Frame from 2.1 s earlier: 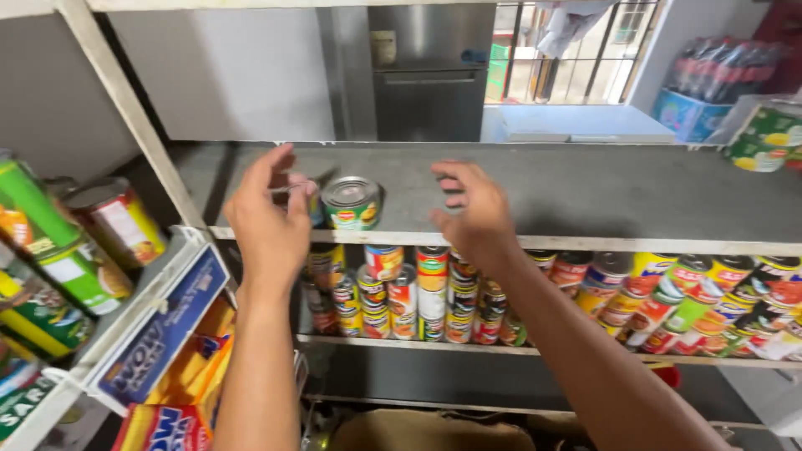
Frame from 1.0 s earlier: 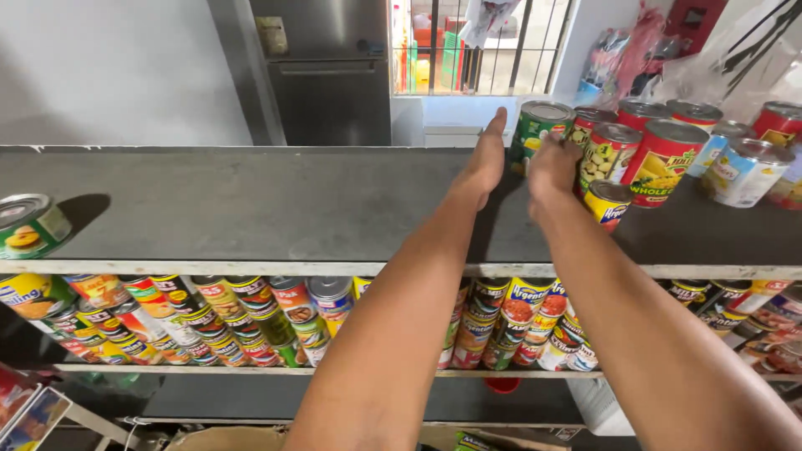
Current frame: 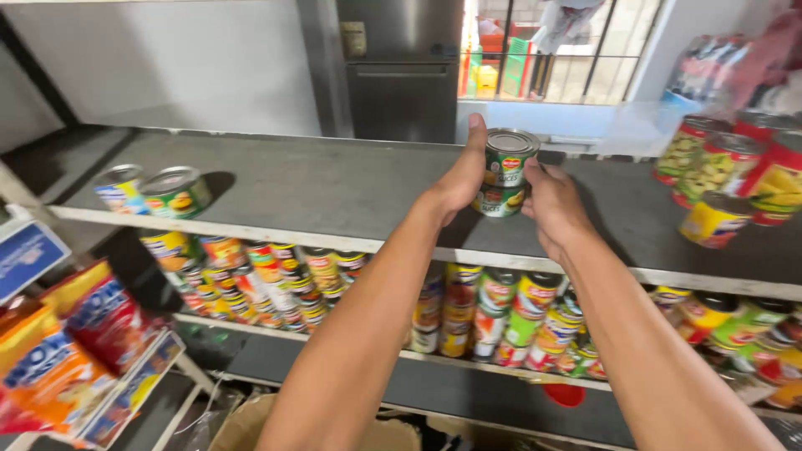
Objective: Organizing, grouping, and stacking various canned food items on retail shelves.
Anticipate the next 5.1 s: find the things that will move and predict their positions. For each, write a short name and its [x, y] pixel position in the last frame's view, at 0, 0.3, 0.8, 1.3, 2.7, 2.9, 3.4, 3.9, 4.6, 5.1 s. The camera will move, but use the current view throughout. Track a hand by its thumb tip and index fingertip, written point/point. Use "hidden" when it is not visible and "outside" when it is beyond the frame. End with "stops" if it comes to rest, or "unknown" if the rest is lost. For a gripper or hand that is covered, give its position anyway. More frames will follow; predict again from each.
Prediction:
green Del Monte pineapple can: [175, 193] [175, 193] [175, 193] [175, 193] [91, 138] [87, 135] [125, 133] [144, 128] [125, 130] [120, 129]
stack of two green pineapple cans: [505, 173] [359, 193] [192, 194] [180, 191] [113, 192] [121, 191] [107, 194] [130, 188] [130, 192] [137, 193]
left hand: [477, 118]/[506, 136] [338, 132]/[379, 150] [159, 124]/[227, 160] [157, 154]/[174, 135] [45, 151]/outside [41, 152]/[0, 82] [98, 152]/[57, 85] [116, 146]/[110, 99] [103, 166]/[116, 126] [103, 167]/[119, 130]
right hand: [528, 159]/[513, 171] [381, 179]/[381, 195] [229, 215]/[247, 206] [216, 221]/[232, 188] [127, 188]/[131, 141] [135, 191]/[137, 147] [104, 204]/[117, 161] [118, 202]/[134, 162] stops

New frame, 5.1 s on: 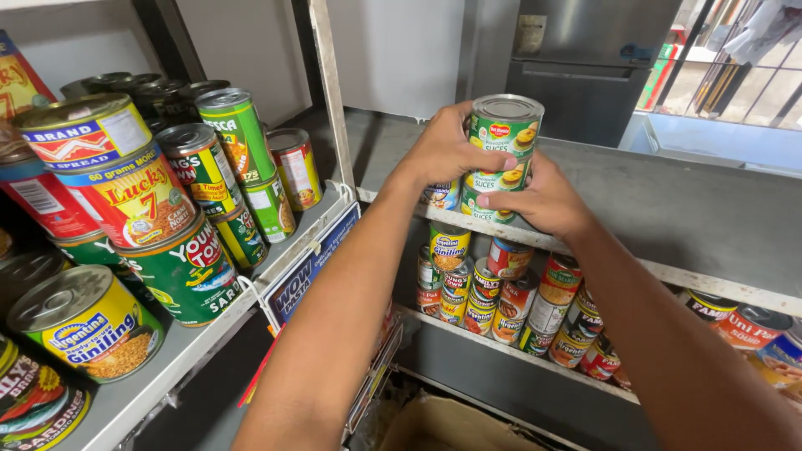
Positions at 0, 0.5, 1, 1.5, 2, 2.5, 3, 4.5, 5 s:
small yellow Argentina can: hidden hidden hidden outside outside outside outside [495, 205] [493, 209]
red Jolly mushroom can: hidden hidden hidden outside outside outside outside [559, 189] [551, 191]
left hand: [510, 165]/[502, 124] [508, 166]/[501, 123] [504, 129]/[491, 151] outside/[794, 237] outside outside outside [510, 223]/[489, 187] [507, 226]/[489, 191]
right hand: [485, 201]/[489, 153] [480, 203]/[490, 156] [575, 201]/[596, 145] outside outside outside outside [546, 211]/[562, 162] [543, 218]/[550, 173]

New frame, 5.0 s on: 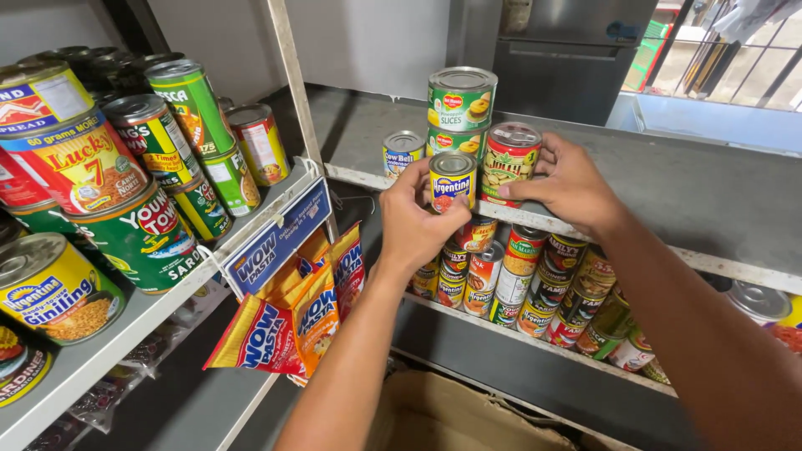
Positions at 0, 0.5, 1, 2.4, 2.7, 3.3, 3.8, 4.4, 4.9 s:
small yellow Argentina can: [452, 182] [479, 183] [778, 192] outside outside [543, 206] [488, 216] [581, 215] outside
red Jolly mushroom can: outside outside outside outside outside [631, 184] [569, 174] stops
left hand: [463, 197]/[448, 163] [491, 200]/[472, 164] outside/[787, 158] outside outside [579, 215]/[551, 194] [517, 225]/[494, 202] [630, 227]/[598, 202] outside
right hand: [502, 190]/[511, 147] [500, 207]/[510, 153] [794, 220]/outside outside outside [617, 174]/[653, 136] [549, 207]/[575, 137] [611, 210]/[625, 156] outside

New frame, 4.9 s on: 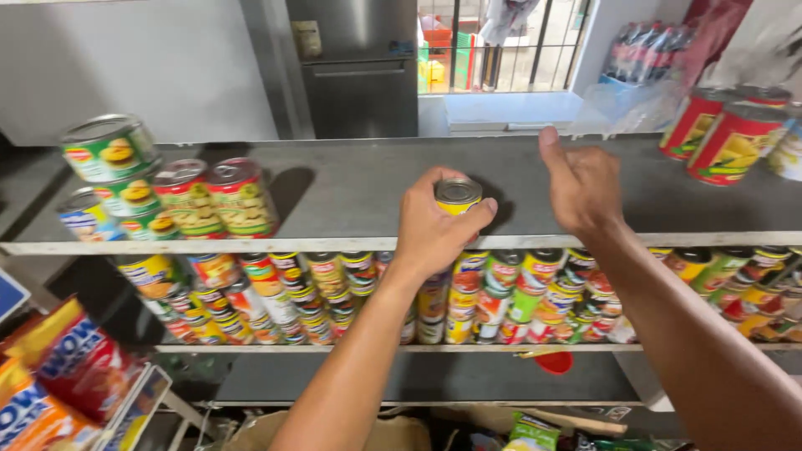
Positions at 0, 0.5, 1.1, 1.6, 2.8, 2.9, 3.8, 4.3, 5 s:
small yellow Argentina can: [457, 200] [643, 170] [620, 174] [452, 192] [224, 266] [225, 264] [372, 223] [206, 221] [17, 433]
large red Jolly whole corn can: [736, 143] [736, 143] [718, 146] [513, 157] [292, 190] [288, 189] [283, 201] stops
left hand: [491, 201]/[468, 189] [677, 177]/[647, 163] [653, 172]/[629, 156] [484, 204]/[466, 187] [249, 271]/[229, 250] [250, 270]/[231, 251] [318, 184]/[353, 181] [157, 194]/[200, 185] outside/[25, 399]
right hand: [547, 135]/[563, 183] [721, 154]/outside [687, 164]/[702, 129] [500, 163]/[523, 133] [295, 231]/[296, 175] [292, 231]/[292, 174] [373, 236]/[349, 202] [211, 200]/[205, 166] [54, 381]/[20, 401]

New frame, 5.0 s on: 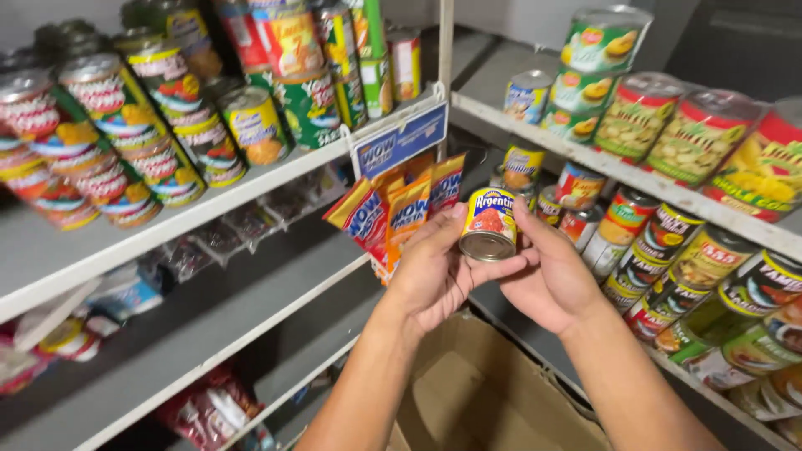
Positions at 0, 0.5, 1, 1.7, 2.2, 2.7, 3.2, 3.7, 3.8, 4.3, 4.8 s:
small yellow Argentina can: [490, 223] [482, 170] [525, 35] [545, 59] [547, 58] [548, 62] [542, 63] [542, 63] [542, 63] [542, 63] hidden
left hand: [460, 207]/[497, 204] [455, 145]/[482, 134] [515, 41]/[533, 10] [533, 68]/[549, 32] [540, 80]/[545, 51] [537, 80]/[545, 55] [502, 28]/[513, 4] [757, 118]/[717, 114] outside outside outside
right hand: [521, 204]/[489, 204] [505, 156]/[486, 143] [532, 45]/[533, 7] [553, 63]/[553, 29] [552, 71]/[551, 32] [546, 77]/[548, 37] outside outside outside outside outside

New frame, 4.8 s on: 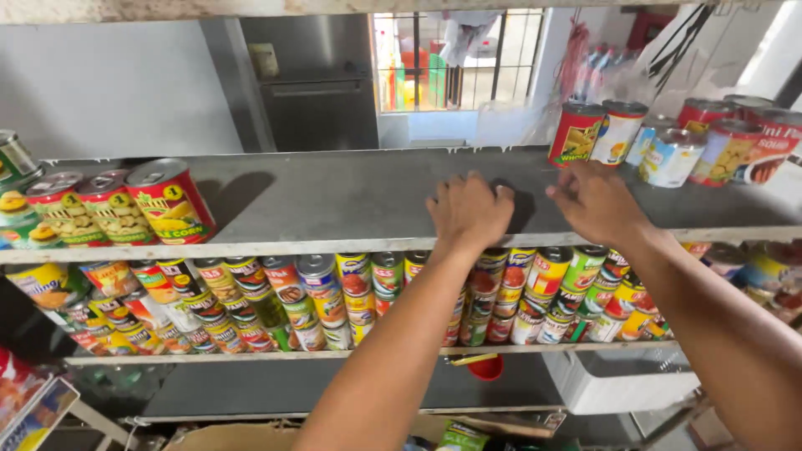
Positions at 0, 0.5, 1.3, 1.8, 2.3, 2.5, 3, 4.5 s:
white and light blue can: [670, 158] [670, 158] [670, 158] [695, 170] [703, 172] [692, 177] [713, 183] [539, 196]
red Jolly mushroom can with yellowish label: [723, 153] [723, 153] [723, 153] [723, 153] [729, 168] [735, 166] [755, 179] [597, 173]
left hand: [505, 189]/[477, 187] [519, 188]/[478, 185] [707, 201]/[663, 181] [755, 168]/[698, 125] [769, 184]/[725, 154] [748, 187]/[705, 151] [770, 187]/[734, 150] [552, 228]/[503, 152]
right hand: [550, 192]/[567, 187] [581, 197]/[594, 181] [765, 210]/[769, 191] outside [777, 165]/[776, 121] [781, 170]/[783, 120] outside [604, 178]/[616, 131]

